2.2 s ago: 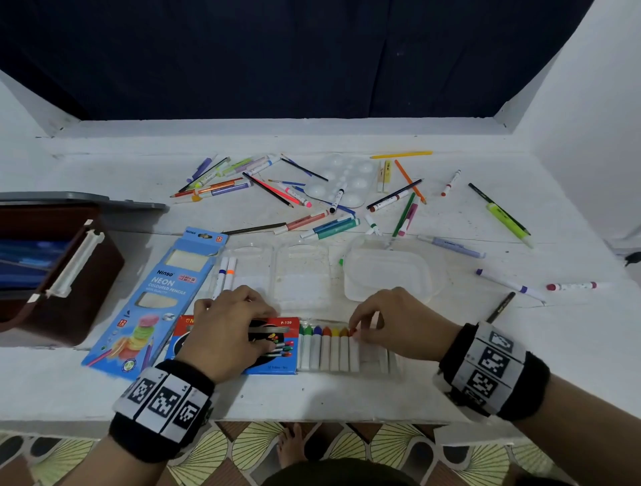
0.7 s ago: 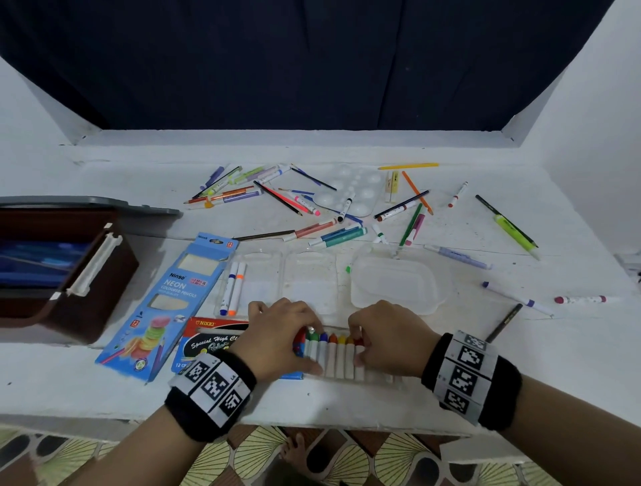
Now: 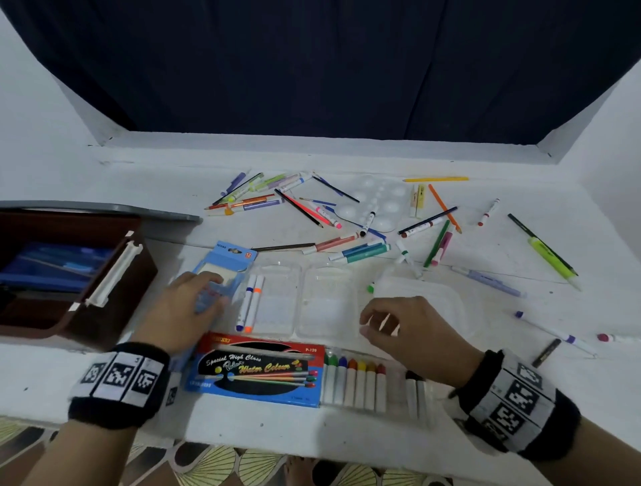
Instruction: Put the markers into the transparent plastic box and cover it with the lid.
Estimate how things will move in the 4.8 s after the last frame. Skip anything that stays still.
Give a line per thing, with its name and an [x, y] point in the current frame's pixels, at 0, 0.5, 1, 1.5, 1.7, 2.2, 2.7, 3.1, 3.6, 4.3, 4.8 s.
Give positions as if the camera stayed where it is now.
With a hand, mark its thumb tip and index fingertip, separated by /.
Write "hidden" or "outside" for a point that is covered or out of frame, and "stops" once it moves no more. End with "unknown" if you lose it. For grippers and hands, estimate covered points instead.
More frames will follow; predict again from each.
blue highlighter: [352, 252] [352, 252] [352, 252] [352, 252] [352, 252] [358, 251] [360, 228] [386, 207] [409, 294] [419, 298] [418, 298]
teal highlighter: [362, 255] [362, 255] [362, 255] [362, 255] [362, 255] [370, 254] [384, 231] [441, 214] [441, 277] [421, 288] [416, 291]
left hand: [223, 298]/[223, 285] [280, 279]/[288, 271] [341, 249]/[340, 243] [352, 252]/[342, 249] [352, 246]/[348, 245] [346, 251]/[339, 249] [341, 228]/[340, 231] [365, 196]/[366, 205] [411, 293]/[400, 286] [407, 287]/[404, 283] [409, 285]/[406, 277]
right hand: [361, 329]/[362, 329] [404, 285]/[403, 276] [400, 266]/[399, 257] [423, 248]/[419, 245] [429, 241]/[425, 240] [391, 246]/[383, 244] [400, 221]/[399, 224] [469, 200]/[459, 203] [462, 278]/[453, 270] [441, 284]/[431, 285] [430, 289]/[426, 285]

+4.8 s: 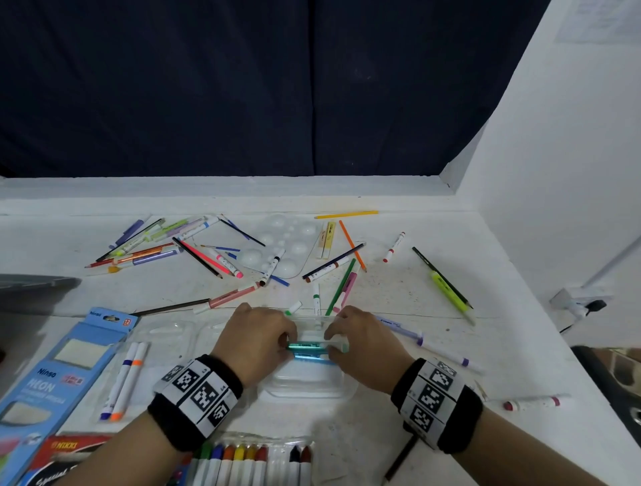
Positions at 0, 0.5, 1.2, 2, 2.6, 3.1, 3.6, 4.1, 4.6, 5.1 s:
lavender highlighter: [398, 329] [398, 329] [379, 320] [430, 273] [402, 269] [372, 291] [322, 337] [344, 323] [342, 335] [335, 341]
magenta highlighter: [346, 293] [346, 293] [346, 293] [341, 300] [358, 292] [284, 272] [247, 365] [287, 366] [277, 328] [284, 336]
left hand: [298, 345]/[297, 335] [293, 345]/[294, 334] [260, 341]/[268, 326] [354, 300]/[345, 291] [340, 298]/[348, 283] [251, 287]/[267, 274] [226, 362]/[241, 352] [269, 363]/[276, 350] [275, 308]/[282, 289] [323, 336]/[340, 330]
right hand: [323, 345]/[321, 340] [326, 337]/[325, 326] [398, 322]/[399, 320] [444, 293]/[441, 297] [417, 288]/[412, 290] [389, 296]/[382, 290] [337, 329]/[334, 328] [350, 307]/[348, 308] [347, 323]/[348, 311] [351, 335]/[350, 329]

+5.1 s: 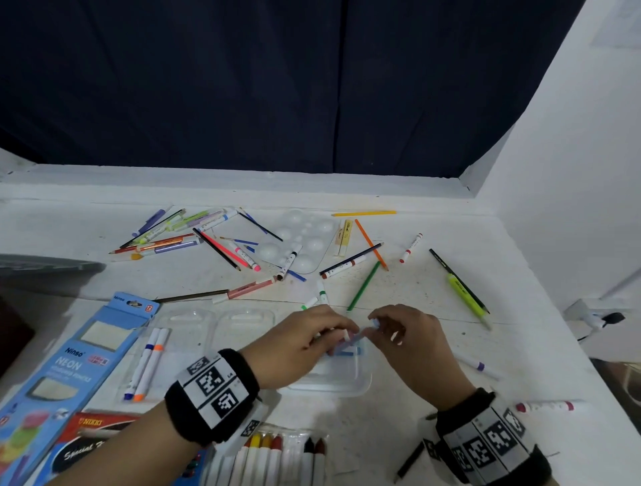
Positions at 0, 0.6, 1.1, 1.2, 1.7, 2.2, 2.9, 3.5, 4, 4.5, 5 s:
lavender highlighter: [355, 338] [333, 350] [326, 356] [325, 357] [319, 363] stops
magenta highlighter: [305, 330] [313, 340] [334, 355] [334, 357] [336, 371] [338, 371] [324, 373] [313, 375] stops
white marker with purple band: [473, 364] [473, 364] [473, 364] [473, 364] [473, 364] [473, 364] [473, 364] [483, 367] [436, 296] [210, 339] [143, 360]
white marker with maroon band: [549, 407] [549, 407] [549, 407] [549, 407] [549, 407] [549, 407] [549, 407] [567, 370] [515, 296] [307, 317] [176, 353]
left hand: [342, 332]/[359, 327] [326, 334]/[336, 314] [349, 364]/[347, 354] [346, 366]/[345, 358] [329, 364]/[334, 357] [331, 369]/[330, 359] [439, 342]/[424, 337] [467, 360]/[467, 345] [429, 303]/[433, 284] [215, 332]/[207, 290] [158, 357]/[161, 323]
right hand: [369, 333]/[369, 327] [351, 352]/[351, 343] [350, 352]/[345, 351] [354, 349]/[349, 352] [349, 350]/[348, 341] [379, 330]/[374, 324] [533, 390]/[526, 368] [537, 360]/[544, 360] [500, 300]/[492, 295] [317, 308]/[321, 274] [192, 335]/[199, 320]

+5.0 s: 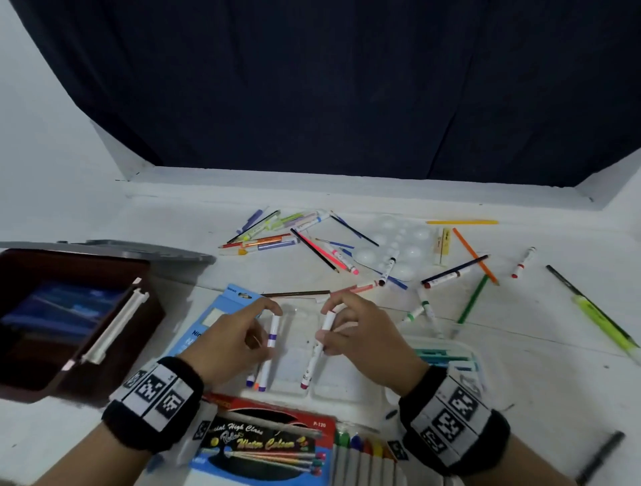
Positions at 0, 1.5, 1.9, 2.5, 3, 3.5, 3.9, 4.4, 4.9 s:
white marker with maroon band: [317, 349] [279, 360] [280, 359] [295, 354] stops
neon yellow highlighter: [607, 326] [607, 326] [607, 326] [607, 326] [607, 326] [589, 313] [601, 288] [566, 299] [511, 296]
pastel yellow highlighter: [445, 246] [445, 246] [445, 246] [445, 246] [445, 246] [445, 246] [452, 246] [461, 247] [477, 195]
left hand: [278, 349]/[283, 317] [274, 366]/[281, 319] [272, 368]/[284, 321] [340, 315]/[331, 309] [416, 309]/[419, 306] [455, 246]/[453, 248] [456, 252]/[442, 244] [456, 259]/[444, 251] [462, 216]/[449, 224]
right hand: [319, 332]/[326, 317] [275, 377]/[285, 334] [275, 377]/[286, 340] [378, 282]/[379, 284] [575, 314]/[577, 304] [602, 327]/[597, 319] [598, 290]/[607, 284] [562, 302]/[570, 294] [512, 302]/[513, 293]

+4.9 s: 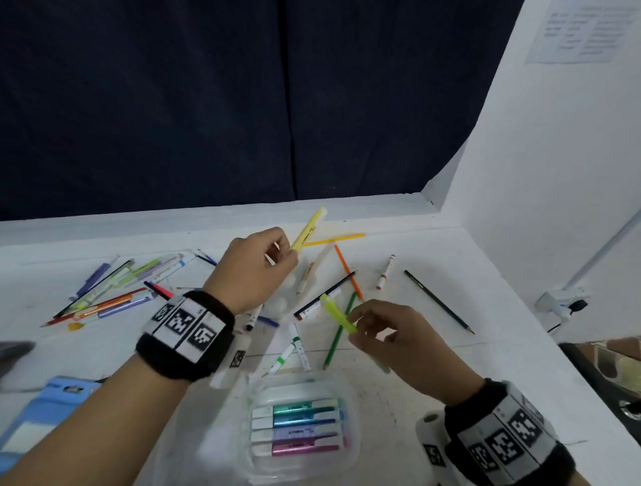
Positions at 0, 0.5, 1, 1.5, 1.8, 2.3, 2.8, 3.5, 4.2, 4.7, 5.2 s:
neon yellow highlighter: [351, 329] [288, 400] [282, 407] [307, 406] [307, 406] [301, 408] [293, 407] [286, 405] stops
pastel yellow highlighter: [307, 229] [176, 397] outside [287, 425] [305, 420] [302, 420] [294, 420] [286, 417] stops
peach highlighter: [311, 271] [311, 271] [311, 271] [311, 271] [311, 271] [311, 271] [311, 271] [311, 271] [311, 271] [301, 301] [283, 356]
left hand: [297, 253]/[285, 264] [127, 417]/[142, 397] [68, 429]/[106, 433] [282, 427]/[296, 412] [301, 421]/[310, 402] [305, 418]/[305, 394] [279, 424]/[284, 404] [261, 411]/[267, 382] [239, 405]/[251, 380] [241, 405]/[249, 387] [241, 400]/[251, 383]
right hand: [352, 336]/[350, 327] [296, 399]/[291, 389] [290, 406]/[287, 394] [318, 400]/[313, 390] [322, 409]/[312, 396] [319, 411]/[311, 402] [319, 407]/[305, 394] [316, 383]/[308, 378] [315, 285]/[309, 276] [310, 283]/[305, 283] [298, 341]/[289, 338]

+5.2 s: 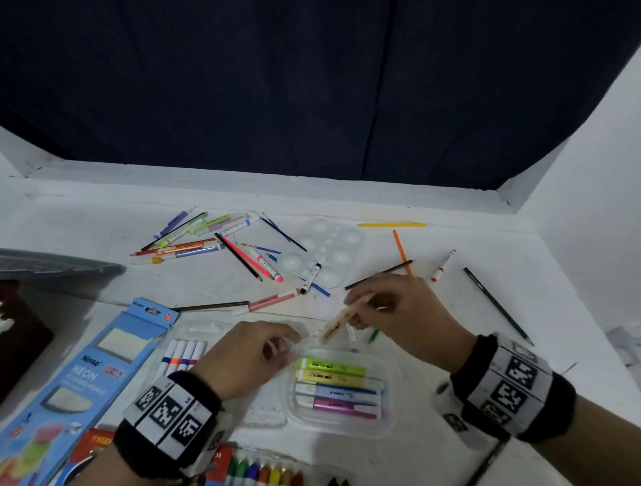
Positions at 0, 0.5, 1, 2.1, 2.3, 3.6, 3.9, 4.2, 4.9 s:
peach highlighter: [343, 320] [341, 386] [330, 394] [306, 388] stops
pale pink highlighter: [235, 220] [235, 220] [235, 220] [235, 220] [235, 220] [243, 218] [243, 234] [252, 265] [313, 400]
orange highlighter: [152, 261] [152, 261] [152, 261] [152, 261] [152, 261] [152, 261] [160, 270] [170, 283] [208, 332]
left hand: [295, 352]/[304, 339] [296, 352]/[305, 340] [296, 354]/[312, 341] [189, 266]/[182, 275] [201, 270]/[196, 266] [160, 266]/[168, 259] [148, 264]/[154, 252] [146, 264]/[147, 256] [208, 345]/[208, 341]
right hand: [359, 309]/[352, 304] [353, 389]/[344, 388] [344, 400]/[351, 392] [268, 265]/[271, 263] [254, 235]/[251, 231] [247, 216]/[239, 216] [246, 231]/[236, 233] [256, 266]/[239, 263] [309, 402]/[304, 384]

